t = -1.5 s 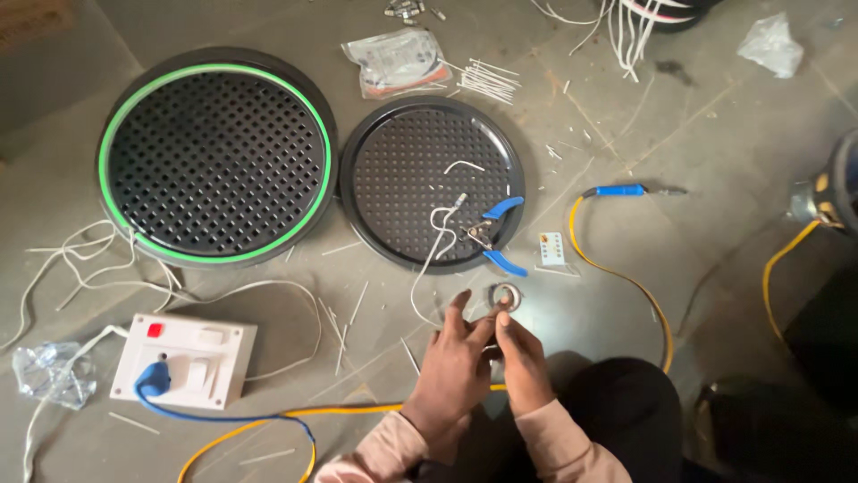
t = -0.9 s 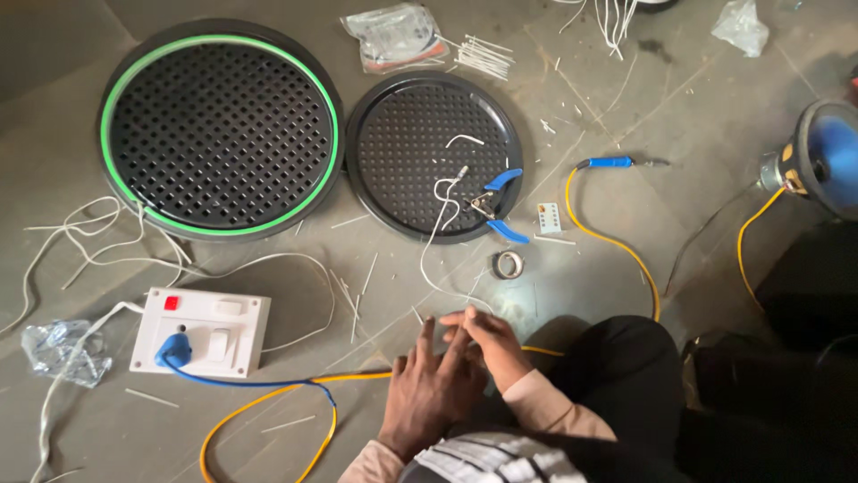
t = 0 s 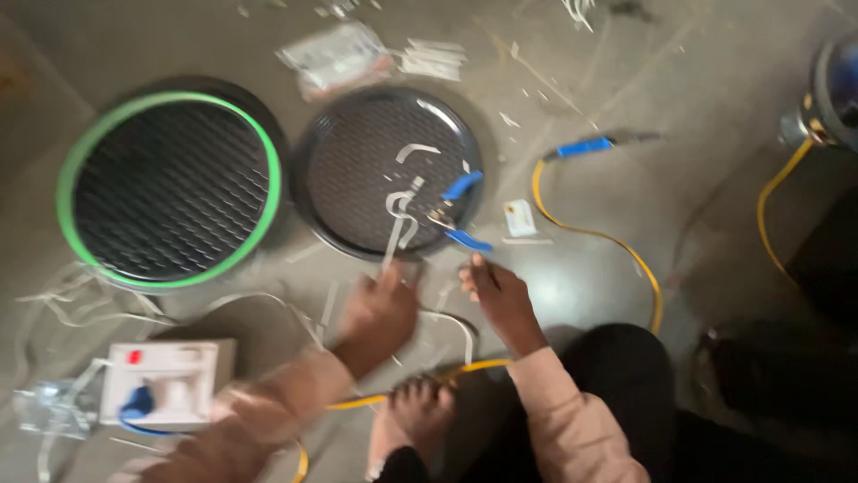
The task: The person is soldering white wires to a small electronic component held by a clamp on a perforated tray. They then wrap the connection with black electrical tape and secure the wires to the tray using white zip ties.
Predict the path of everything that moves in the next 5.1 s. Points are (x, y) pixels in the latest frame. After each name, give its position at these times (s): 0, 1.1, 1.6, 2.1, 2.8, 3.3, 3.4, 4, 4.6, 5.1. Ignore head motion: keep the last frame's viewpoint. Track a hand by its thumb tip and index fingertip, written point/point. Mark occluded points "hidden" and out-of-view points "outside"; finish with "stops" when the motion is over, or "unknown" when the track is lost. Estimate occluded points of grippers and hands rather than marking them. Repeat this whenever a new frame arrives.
black electrical tape roll: hidden (453, 284) hidden hidden (325, 309) (333, 304) (332, 304) (329, 306) (328, 306) (336, 302)
white wires with small component: (399, 221) (399, 248) (291, 263) (305, 279) (319, 277) (322, 279) (322, 278) (314, 279) (319, 282) (331, 276)
left hand: (403, 295)/(414, 257) (413, 264)/(397, 228) (302, 256)/(301, 240) (298, 309)/(301, 300) (311, 306)/(324, 296) (315, 302)/(328, 296) (312, 300)/(328, 297) (307, 288)/(322, 296) (321, 299)/(312, 295) (322, 295)/(302, 295)
right hand: (473, 258)/(465, 272) (455, 320)/(449, 289) (363, 345)/(355, 321) (334, 326)/(326, 322) (342, 324)/(344, 327) (350, 314)/(348, 322) (350, 314)/(347, 323) (347, 306)/(345, 330) stops

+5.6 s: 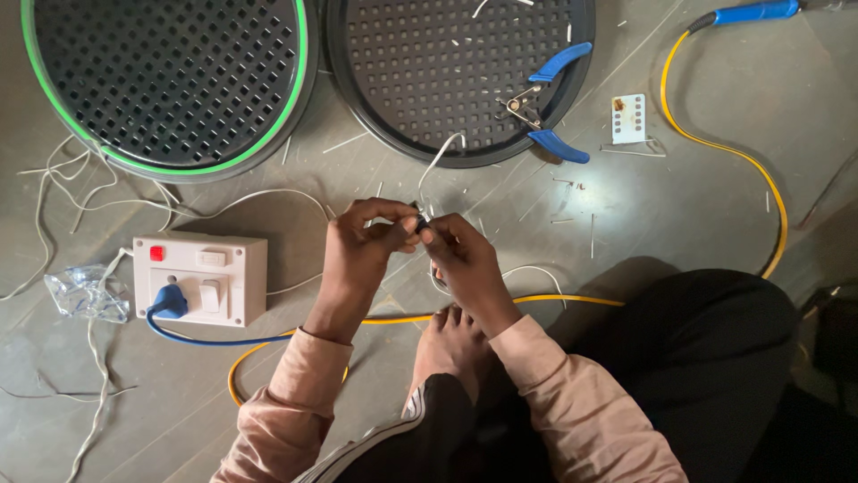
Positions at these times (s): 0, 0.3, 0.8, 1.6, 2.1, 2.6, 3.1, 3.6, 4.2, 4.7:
black electrical tape roll: (422, 225) (410, 203) (424, 196) (423, 233) (414, 225) (414, 205) (416, 205) (418, 209) (418, 206) (427, 226)
white wires with small component: (422, 207) (428, 210) (433, 214) (433, 219) (422, 206) (426, 199) (431, 201) (439, 219) (444, 214) (433, 208)
left hand: (412, 223)/(408, 215) (415, 229)/(400, 210) (408, 224)/(401, 179) (391, 228)/(386, 208) (394, 228)/(400, 216) (396, 225)/(404, 211) (411, 230)/(415, 219) (428, 239)/(419, 230) (419, 237)/(415, 218) (412, 236)/(412, 214)
right hand: (423, 236)/(424, 240) (430, 230)/(429, 213) (435, 225)/(432, 202) (423, 250)/(442, 270) (421, 235)/(427, 235) (426, 226)/(426, 221) (438, 222)/(448, 201) (449, 222)/(469, 204) (452, 222)/(467, 205) (455, 255)/(443, 219)

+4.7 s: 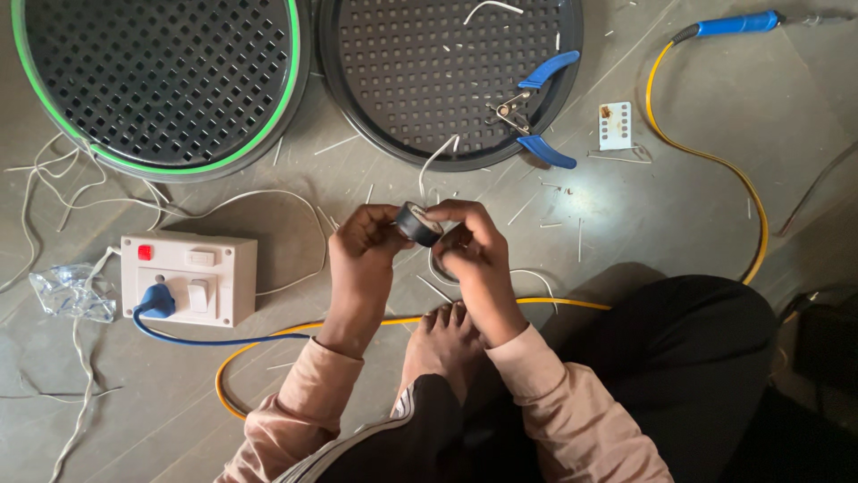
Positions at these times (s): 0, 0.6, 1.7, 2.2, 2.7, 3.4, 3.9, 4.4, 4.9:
black electrical tape roll: (418, 225) (416, 250) (429, 226) hidden hidden hidden (503, 347) stops
white wires with small component: (425, 208) (431, 222) (409, 216) (413, 206) (434, 182) (458, 202) (446, 240) (458, 232) (467, 221)
left hand: (404, 236)/(405, 214) (385, 239)/(403, 201) (405, 233)/(402, 227) (413, 226)/(410, 232) (439, 195)/(435, 194) (429, 157)/(431, 162) (439, 241)/(443, 226) (444, 242)/(451, 228) (449, 226)/(449, 210)
right hand: (446, 255)/(434, 218) (422, 243)/(435, 270) (422, 243)/(425, 229) (421, 242)/(420, 207) (415, 253)/(419, 232) (498, 273)/(506, 250) (487, 235)/(468, 232) (490, 238)/(470, 234) (489, 236)/(481, 232)

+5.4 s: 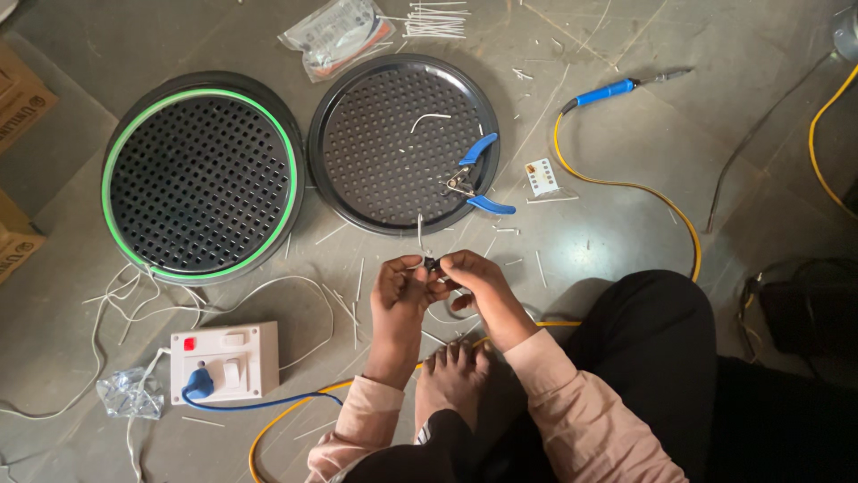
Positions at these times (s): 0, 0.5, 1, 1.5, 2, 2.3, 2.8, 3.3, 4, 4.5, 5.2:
white wires with small component: (429, 262) (431, 262) (435, 267) (439, 272) (436, 271) (421, 270) (412, 161) (408, 165) (405, 177) stops
left hand: (421, 270)/(420, 260) (422, 275)/(434, 260) (429, 279)/(432, 262) (427, 294)/(427, 269) (436, 306)/(423, 279) (401, 287)/(406, 267) (393, 122)/(399, 117) (397, 124)/(388, 121) (393, 126)/(388, 126) (392, 134)/(387, 132) (389, 134)/(389, 132)
right hand: (451, 265)/(443, 272) (443, 266)/(439, 271) (446, 271)/(454, 261) (451, 285)/(452, 259) (439, 278)/(451, 258) (428, 277)/(432, 250) (419, 201)/(422, 187) (410, 207)/(418, 203) (425, 225)/(418, 211) (408, 221)/(419, 218) (410, 215)/(417, 219)

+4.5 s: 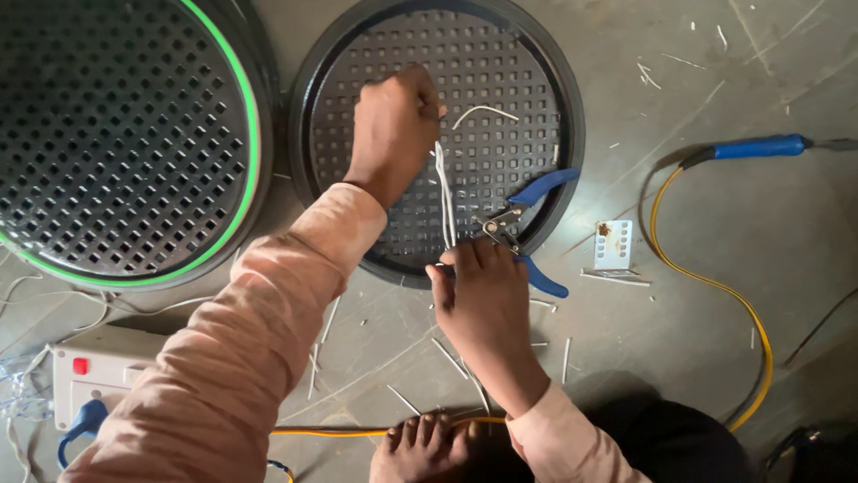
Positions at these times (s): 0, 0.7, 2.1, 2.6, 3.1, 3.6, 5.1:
left hand: (434, 104)/(428, 101) (429, 105)/(430, 103) (435, 123)/(430, 99) (444, 124)/(432, 103) stops
right hand: (433, 267)/(449, 264) (438, 258)/(446, 262) (436, 284)/(454, 243) (451, 259)/(456, 252) (449, 251)/(463, 258) (450, 252)/(461, 255) (451, 253)/(455, 210)

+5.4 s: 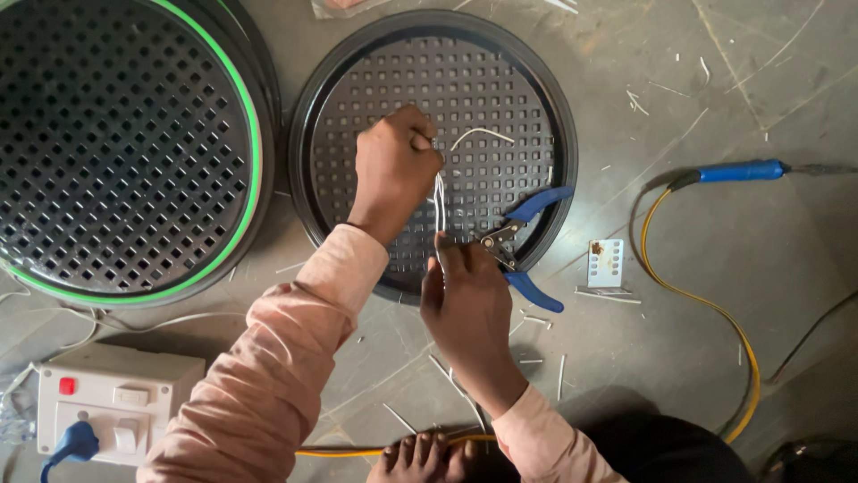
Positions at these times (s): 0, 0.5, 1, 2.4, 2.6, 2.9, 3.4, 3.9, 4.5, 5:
white wires with small component: (440, 205) (440, 201) (442, 184) (437, 224) (438, 222) (445, 217) (452, 213) stops
black perforated round tray: (433, 157) (433, 157) (433, 157) (433, 157) (433, 157) (433, 157) (433, 157) (433, 184) (434, 172) (432, 179)
white zip tie: hidden hidden hidden hidden hidden (558, 290) (487, 281) (482, 315) (496, 306) (501, 304)
blue-handled wire cutter: (509, 244) (509, 244) (509, 244) (509, 244) (509, 244) (509, 244) (509, 244) (519, 267) (549, 257) (543, 261)
left hand: (427, 150)/(427, 132) (434, 150)/(433, 132) (422, 136)/(437, 130) (422, 150)/(422, 133) (425, 152)/(421, 136) (437, 154)/(424, 131) (389, 275)/(381, 295) (392, 307)/(390, 301) (414, 307)/(411, 283) (406, 306)/(407, 277)
right hand: (434, 264)/(439, 235) (432, 209)/(450, 196) (438, 196)/(448, 200) unknown

